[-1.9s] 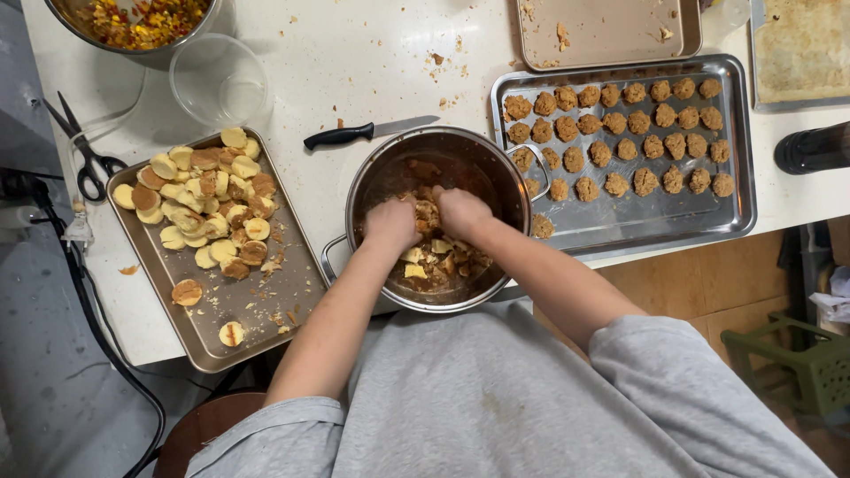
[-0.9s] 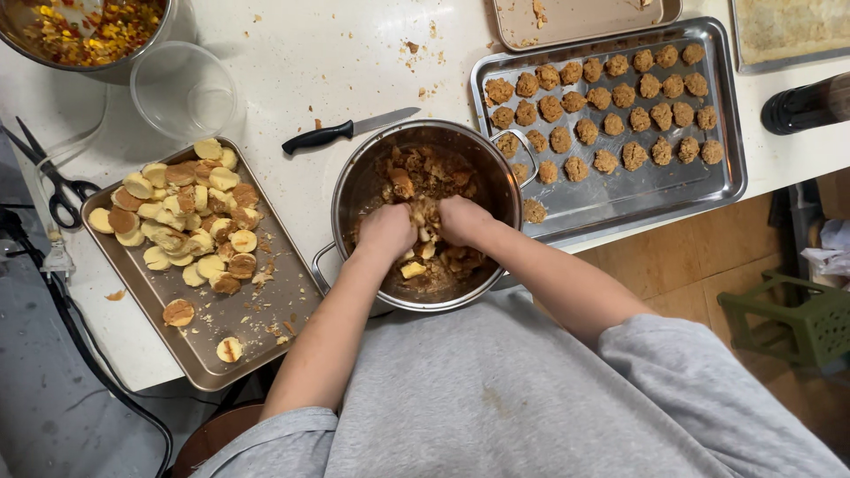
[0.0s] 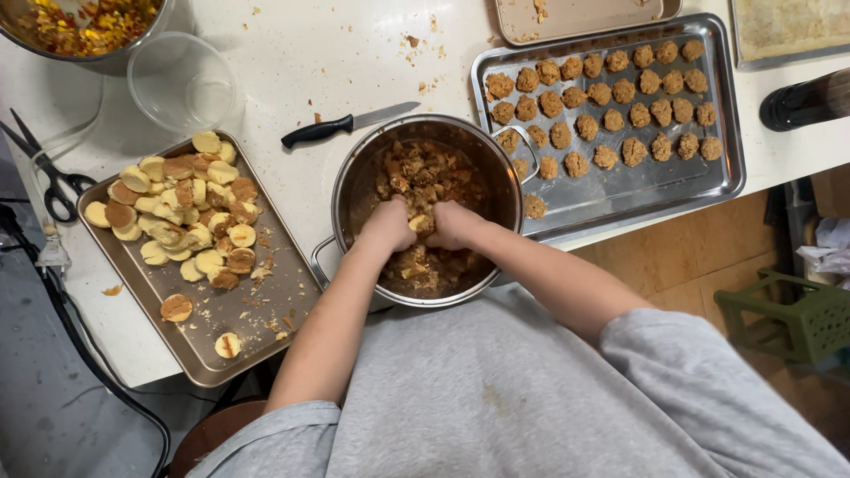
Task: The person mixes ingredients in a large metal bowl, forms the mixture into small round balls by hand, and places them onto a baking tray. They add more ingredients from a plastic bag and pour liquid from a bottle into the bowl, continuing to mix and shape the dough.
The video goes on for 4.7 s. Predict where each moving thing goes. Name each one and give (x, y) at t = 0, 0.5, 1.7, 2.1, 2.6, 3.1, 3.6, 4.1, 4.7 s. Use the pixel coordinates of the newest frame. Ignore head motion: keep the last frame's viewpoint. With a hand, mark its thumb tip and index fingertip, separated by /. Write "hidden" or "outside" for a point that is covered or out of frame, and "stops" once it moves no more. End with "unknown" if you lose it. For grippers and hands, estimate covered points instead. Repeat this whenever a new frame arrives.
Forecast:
left hand: (411, 239)/(400, 210) (413, 194)/(402, 212) (400, 278)/(397, 240) (394, 250)/(397, 247) (407, 192)/(382, 183) (417, 239)/(389, 194) (398, 164)/(409, 177) (390, 167)/(399, 199) (418, 268)/(399, 232)
right hand: (429, 246)/(433, 225) (425, 188)/(444, 209) (420, 177)/(436, 178) (427, 182)/(440, 181) (403, 205)/(402, 184) (431, 231)/(445, 180) (420, 164)/(413, 174) (416, 178)/(420, 195) (429, 257)/(416, 217)

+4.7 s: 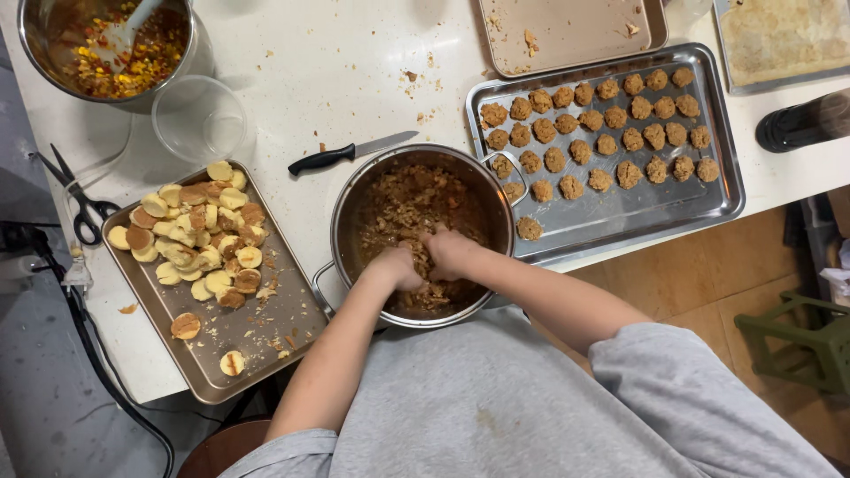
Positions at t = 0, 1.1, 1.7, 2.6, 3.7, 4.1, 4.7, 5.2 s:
brown crumbly cake mixture: (418, 232) (422, 232) (424, 243) (423, 240) (424, 248) (426, 249) (428, 249) (432, 234)
left hand: (423, 287)/(405, 252) (439, 287)/(423, 255) (411, 234)/(408, 241) (429, 246)/(408, 224) (407, 227)/(379, 211) (410, 230)/(387, 208) (411, 231)/(387, 207) (387, 206)/(371, 195)
right hand: (433, 276)/(421, 238) (420, 231)/(440, 227) (423, 198)/(428, 222) (420, 226)/(415, 220) (391, 213)/(397, 197) (420, 238)/(434, 241) (436, 201)/(437, 217) (401, 287)/(396, 257)

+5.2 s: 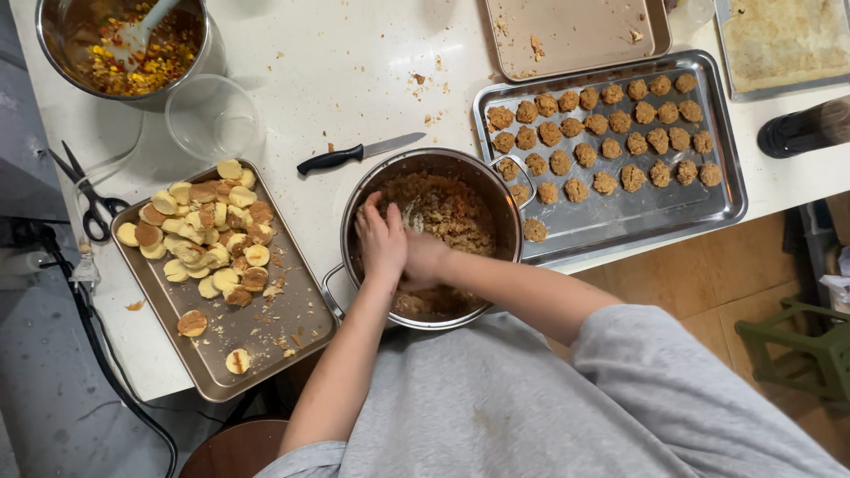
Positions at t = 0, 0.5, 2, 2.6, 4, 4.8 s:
brown crumbly cake mixture: (436, 232) (431, 243) (425, 231) (435, 253) (436, 250) (433, 244)
left hand: (392, 204)/(376, 193) (414, 219)/(385, 207) (430, 229)/(431, 238) (421, 220)/(407, 206) (421, 222)/(418, 218) (389, 201)/(406, 203)
right hand: (404, 285)/(399, 255) (421, 239)/(448, 240) (433, 212)/(436, 218) (429, 226)/(431, 178) (449, 228)/(444, 217) (420, 209)/(424, 179)

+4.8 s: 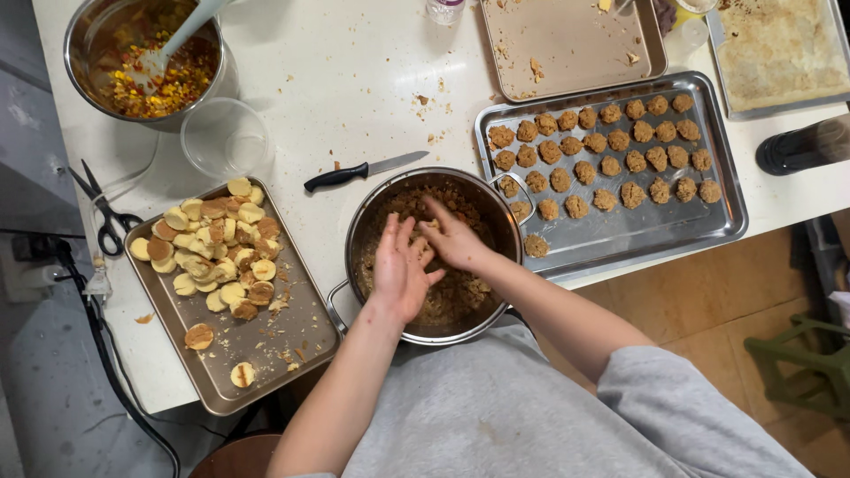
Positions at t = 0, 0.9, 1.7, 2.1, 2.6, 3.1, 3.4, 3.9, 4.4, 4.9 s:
left hand: (392, 219)/(409, 221) (428, 257)/(413, 233) (402, 230)/(404, 220) (412, 221)/(425, 227) (408, 234)/(424, 222) (376, 226)/(439, 234) (409, 231)/(433, 239) (419, 230)/(392, 218) (391, 207)/(409, 202) (407, 233)/(404, 217)
right hand: (423, 227)/(427, 198) (452, 277)/(434, 227) (418, 257)/(415, 258) (434, 261)/(435, 232) (406, 251)/(398, 232) (413, 251)/(411, 243) (438, 212)/(442, 226) (429, 234)/(448, 208) (430, 253)/(420, 216) (444, 229)/(452, 215)

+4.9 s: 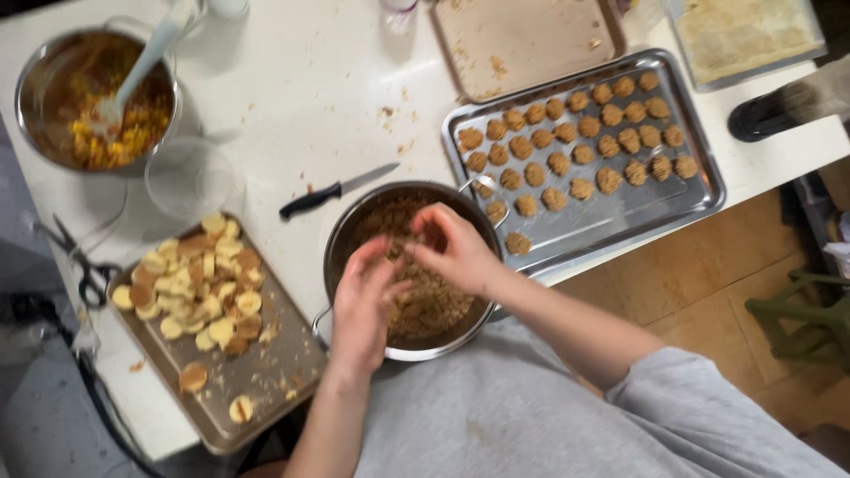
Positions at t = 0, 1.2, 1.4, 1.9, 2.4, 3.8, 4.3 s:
plastic bottle of dark liquid: (790, 106) outside outside outside (598, 359) (526, 337) (516, 319)
orange bottle cap: hidden outside (824, 50) (604, 268) (444, 293) (426, 284) (382, 274)
left hand: (376, 268)/(374, 251) (508, 183)/(494, 164) (637, 173)/(625, 134) (624, 247)/(588, 252) (459, 321)/(434, 281) (428, 284)/(425, 283) (391, 276)/(374, 282)
right hand: (415, 255)/(421, 239) (759, 47)/(809, 16) (748, 166)/(759, 107) (649, 283)/(552, 247) (569, 329)/(499, 268) (545, 326)/(497, 256) (545, 308)/(498, 244)

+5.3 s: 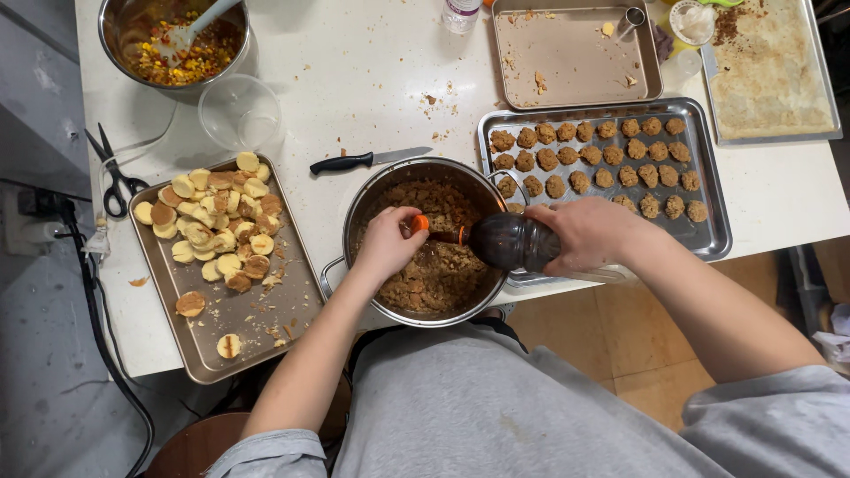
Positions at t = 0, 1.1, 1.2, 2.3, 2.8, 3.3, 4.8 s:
plastic bottle of dark liquid: (542, 246) (533, 246) (533, 246) (521, 253) (510, 256) (505, 251) (545, 262)
orange bottle cap: (420, 224) (419, 231) (419, 231) (435, 229) (432, 235) (431, 230) (449, 236)
left hand: (424, 234)/(419, 215) (422, 243)/(422, 222) (422, 244)/(421, 221) (434, 243)/(441, 220) (435, 244)/(437, 228) (427, 226)/(422, 233) (443, 247)/(449, 223)
right hand: (552, 273)/(528, 219) (546, 271)/(521, 216) (545, 269)/(519, 215) (530, 288)/(514, 220) (523, 287)/(510, 221) (516, 282)/(509, 217) (556, 285)/(517, 233)

